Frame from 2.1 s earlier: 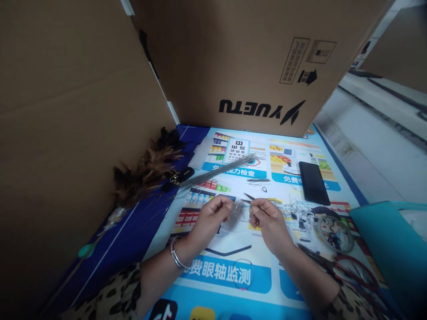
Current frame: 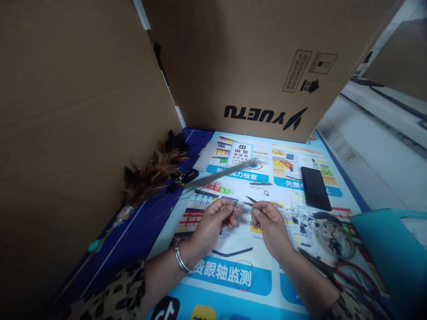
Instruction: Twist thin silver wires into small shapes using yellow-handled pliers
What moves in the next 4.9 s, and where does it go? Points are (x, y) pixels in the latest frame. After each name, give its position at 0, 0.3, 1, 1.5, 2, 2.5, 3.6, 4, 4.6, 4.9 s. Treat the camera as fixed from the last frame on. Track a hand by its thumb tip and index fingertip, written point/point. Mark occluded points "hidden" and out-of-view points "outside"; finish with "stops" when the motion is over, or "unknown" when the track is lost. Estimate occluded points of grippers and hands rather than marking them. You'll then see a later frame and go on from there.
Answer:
left hand: (233, 205)/(236, 208) (234, 207)/(235, 206) (238, 203)/(239, 201) (237, 202)/(238, 199) (236, 202)/(238, 201) (235, 203)/(236, 202) (238, 203)/(241, 201) (238, 205)/(242, 202) (239, 205)/(244, 204) (240, 205)/(244, 205)

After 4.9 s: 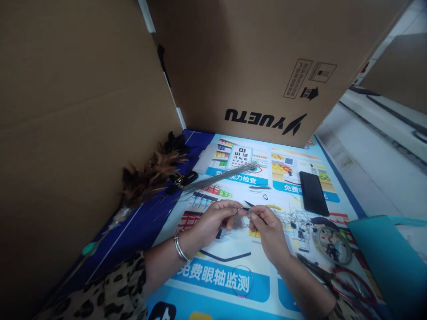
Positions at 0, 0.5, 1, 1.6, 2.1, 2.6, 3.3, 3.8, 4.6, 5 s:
right hand: (254, 214)/(252, 211) (254, 215)/(253, 211) (254, 215)/(253, 211) (253, 216)/(253, 211) (254, 216)/(252, 212) (254, 215)/(253, 211) (260, 212)/(259, 211) (258, 214)/(256, 211) (252, 217)/(250, 217) (249, 220)/(246, 218)

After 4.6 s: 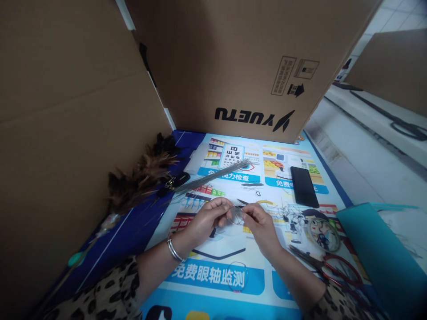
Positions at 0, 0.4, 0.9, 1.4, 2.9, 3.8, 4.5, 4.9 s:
left hand: (229, 206)/(233, 209) (229, 206)/(233, 210) (229, 206)/(232, 209) (231, 208)/(234, 211) (235, 209)/(234, 212) (236, 214)/(235, 212) stops
right hand: (245, 214)/(243, 213) (242, 216)/(239, 215) (244, 216)/(240, 212) (243, 215)/(241, 213) (240, 216)/(241, 213) (241, 217)/(241, 211) (241, 219)/(240, 210) (238, 222)/(238, 211)

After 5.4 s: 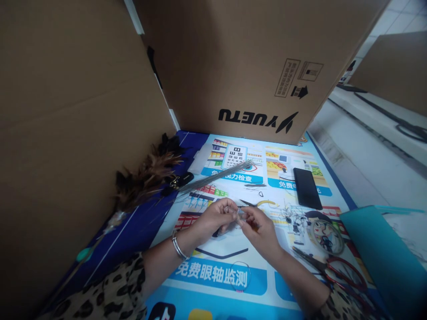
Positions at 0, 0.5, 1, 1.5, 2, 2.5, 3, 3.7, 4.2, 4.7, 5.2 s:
left hand: (238, 215)/(237, 211) (240, 218)/(238, 213) (241, 218)/(238, 214) (238, 209)/(237, 215) stops
right hand: (242, 221)/(241, 211) (249, 212)/(245, 216) (251, 211)/(246, 219) (252, 210)/(245, 217) (248, 214)/(248, 210) (244, 219)/(244, 208) (243, 225)/(242, 214) (244, 223)/(244, 211) (246, 219)/(244, 219) (247, 221)/(245, 220) (248, 219)/(247, 214)

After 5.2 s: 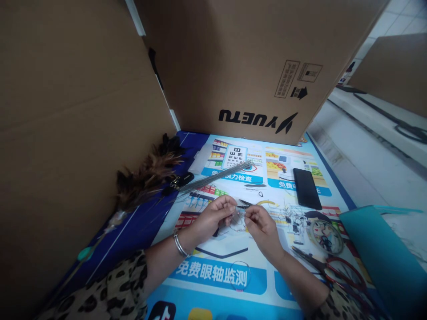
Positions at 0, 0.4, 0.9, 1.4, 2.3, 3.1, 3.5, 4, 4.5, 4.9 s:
right hand: (248, 219)/(247, 214) (252, 211)/(251, 205) (249, 214)/(248, 209) (250, 214)/(248, 213) (250, 214)/(249, 212) (249, 215)/(247, 213) stops

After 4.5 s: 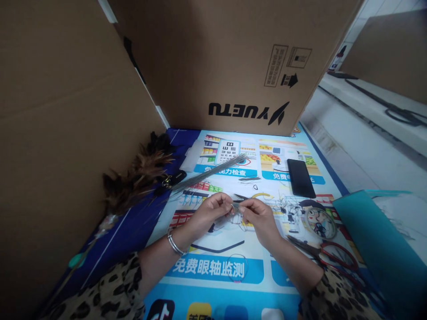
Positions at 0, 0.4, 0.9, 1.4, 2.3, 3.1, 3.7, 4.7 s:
left hand: (232, 205)/(233, 204) (232, 206)/(233, 205) (233, 208)/(236, 208) (236, 212)/(236, 216) (229, 202)/(230, 207) unknown

